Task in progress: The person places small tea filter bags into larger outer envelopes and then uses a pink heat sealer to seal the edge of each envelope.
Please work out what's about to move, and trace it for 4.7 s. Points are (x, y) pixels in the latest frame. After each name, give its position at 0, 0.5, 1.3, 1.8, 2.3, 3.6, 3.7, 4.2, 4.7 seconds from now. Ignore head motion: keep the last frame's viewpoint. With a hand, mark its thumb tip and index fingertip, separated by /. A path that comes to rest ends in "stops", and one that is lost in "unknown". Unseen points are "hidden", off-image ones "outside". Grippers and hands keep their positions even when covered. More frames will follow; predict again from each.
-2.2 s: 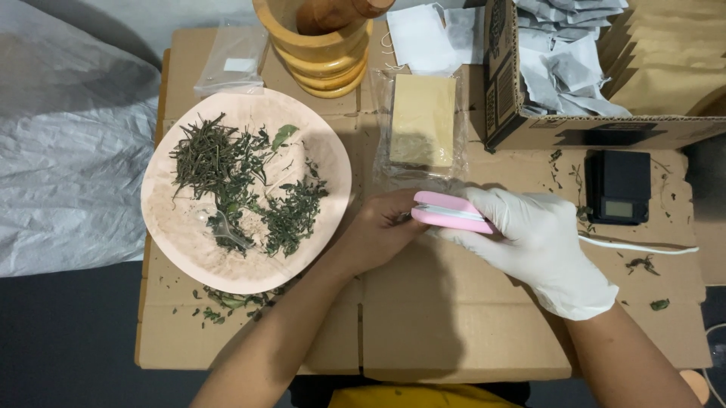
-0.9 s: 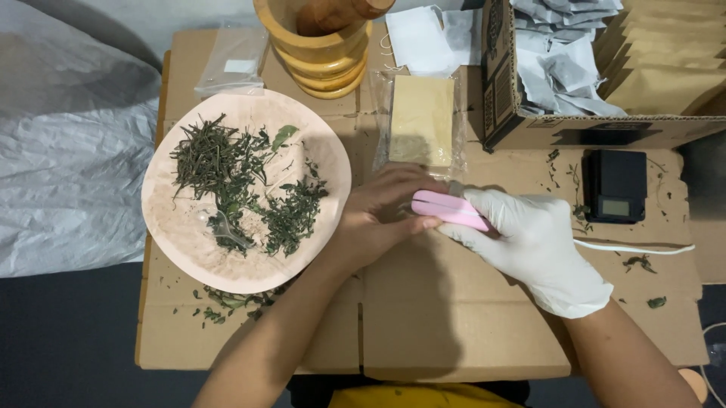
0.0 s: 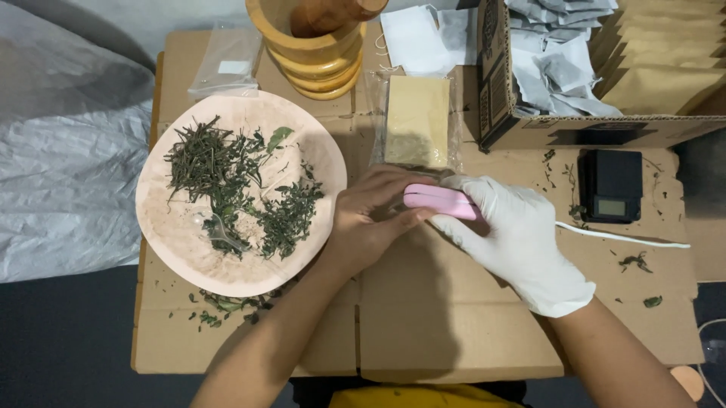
pink heat sealer: (439, 201) (436, 203) (434, 202) (435, 201) (442, 203) (447, 197) (447, 197) (454, 199) (446, 201)
right hand: (440, 219)/(449, 188) (441, 216)/(451, 197) (433, 214)/(450, 195) (441, 212)/(454, 198) (443, 215)/(450, 192) (450, 212)/(455, 190) (451, 215)/(454, 189) (457, 212)/(463, 188) (451, 217)/(458, 193)

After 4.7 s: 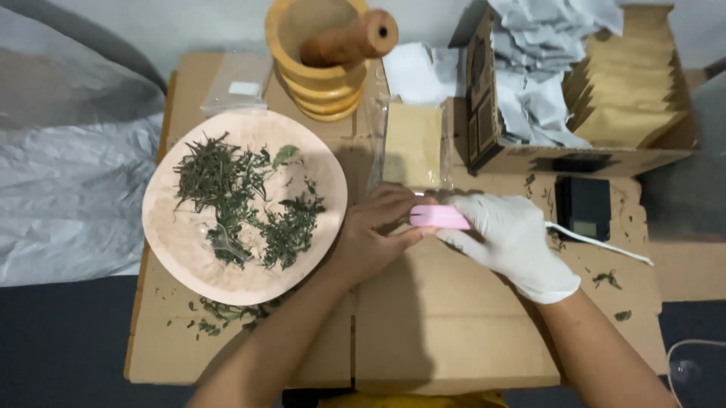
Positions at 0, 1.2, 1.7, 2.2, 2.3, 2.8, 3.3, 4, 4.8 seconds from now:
left hand: (435, 231)/(429, 200) (438, 230)/(432, 197) (450, 227)/(444, 197) (443, 236)/(437, 205) (446, 232)/(439, 201) (437, 230)/(433, 200) (433, 226)/(430, 195) (426, 228)/(434, 194) (429, 222)/(426, 231)

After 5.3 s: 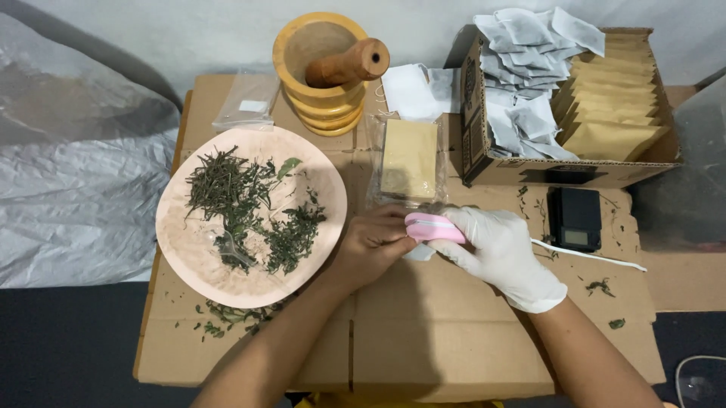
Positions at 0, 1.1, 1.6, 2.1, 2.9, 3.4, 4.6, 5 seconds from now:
pink heat sealer: (434, 228) (450, 213) (461, 209) (461, 207) (450, 222) (469, 215) (458, 258) (458, 258)
white tea filter bag: (421, 252) (421, 223) (426, 217) (428, 214) (423, 229) (418, 218) (363, 193) (358, 191)
left hand: (423, 232)/(419, 245) (409, 214)/(419, 203) (407, 214)/(414, 207) (416, 216)/(414, 199) (419, 218)/(420, 215) (400, 213)/(398, 212) (347, 184)/(344, 182) (343, 181)/(342, 180)
right hand: (432, 242)/(441, 224) (440, 229)/(449, 209) (449, 221)/(459, 206) (452, 221)/(464, 206) (441, 230)/(455, 214) (455, 226)/(467, 214) (415, 203)/(414, 181) (409, 200)/(413, 190)

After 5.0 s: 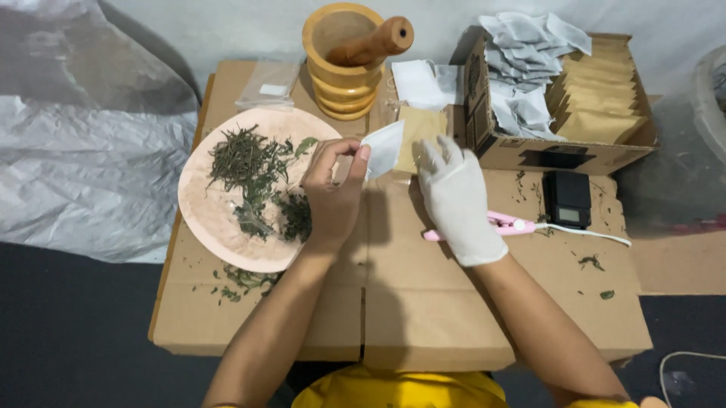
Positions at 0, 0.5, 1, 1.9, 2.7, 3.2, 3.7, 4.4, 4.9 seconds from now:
white tea filter bag: (382, 150) (377, 144) (431, 219) (418, 227) stops
kraft paper envelope: hidden (430, 162) (445, 163) (434, 198) (436, 205) stops
left hand: (366, 145)/(363, 147) (359, 148)/(357, 145) (426, 204)/(422, 193) (452, 224)/(432, 151) (451, 241)/(436, 162) (452, 244)/(438, 160) (449, 248)/(436, 162) (448, 247)/(445, 171) (443, 244)/(440, 169)
right hand: (417, 179)/(421, 170) (460, 183)/(466, 184) (484, 158)/(486, 161) (459, 195)/(447, 200) (444, 222)/(433, 215) (444, 219)/(432, 214) (442, 221)/(433, 217) (437, 224)/(437, 211) (436, 213)/(440, 218)

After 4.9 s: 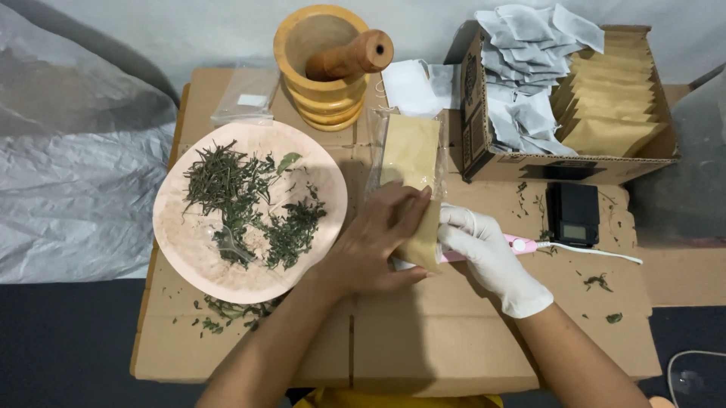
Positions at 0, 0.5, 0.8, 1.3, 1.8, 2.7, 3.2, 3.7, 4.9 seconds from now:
left hand: (433, 277)/(429, 196) (435, 281)/(434, 204) (433, 281)/(432, 205) (433, 282)/(433, 204) (435, 279)/(433, 204) (430, 280)/(430, 200) (430, 281)/(430, 199) (429, 281)/(430, 200) (415, 245)/(427, 203)
right hand: (426, 240)/(429, 247) (438, 228)/(442, 225) (437, 229)/(441, 230) (437, 229)/(439, 231) (437, 231)/(438, 231) (438, 227)/(436, 228) (437, 224)/(436, 223) (433, 230)/(436, 231) (433, 225)/(434, 225)

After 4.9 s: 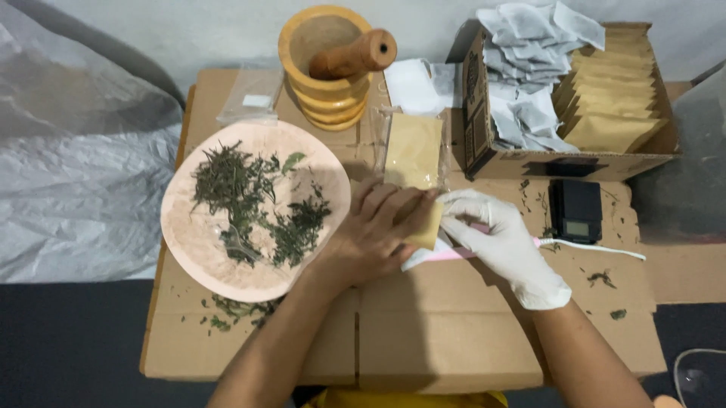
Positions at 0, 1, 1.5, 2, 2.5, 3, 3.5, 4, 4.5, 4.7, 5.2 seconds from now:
kraft paper envelope: (422, 226) (397, 201) (412, 184) (401, 164) (439, 199) (441, 197) (445, 153) (446, 154) (459, 165) stops
left hand: (422, 240)/(433, 198) (403, 284)/(401, 257) (402, 298)/(404, 265) (442, 200)/(464, 174) (421, 189)/(454, 161) (431, 204)/(462, 170) (448, 203)/(448, 162) (450, 200)/(452, 182) (446, 197)/(440, 192) (437, 193)/(430, 190) (444, 204)/(441, 198)
right hand: (439, 220)/(440, 220) (439, 207)/(435, 203) (455, 198)/(450, 193) (456, 197)/(457, 195) (448, 203)/(452, 199) (463, 189)/(462, 186) (473, 190)/(473, 181) (455, 193)/(457, 190) (454, 192)/(457, 193) (460, 190)/(463, 193) (444, 201)/(458, 189)

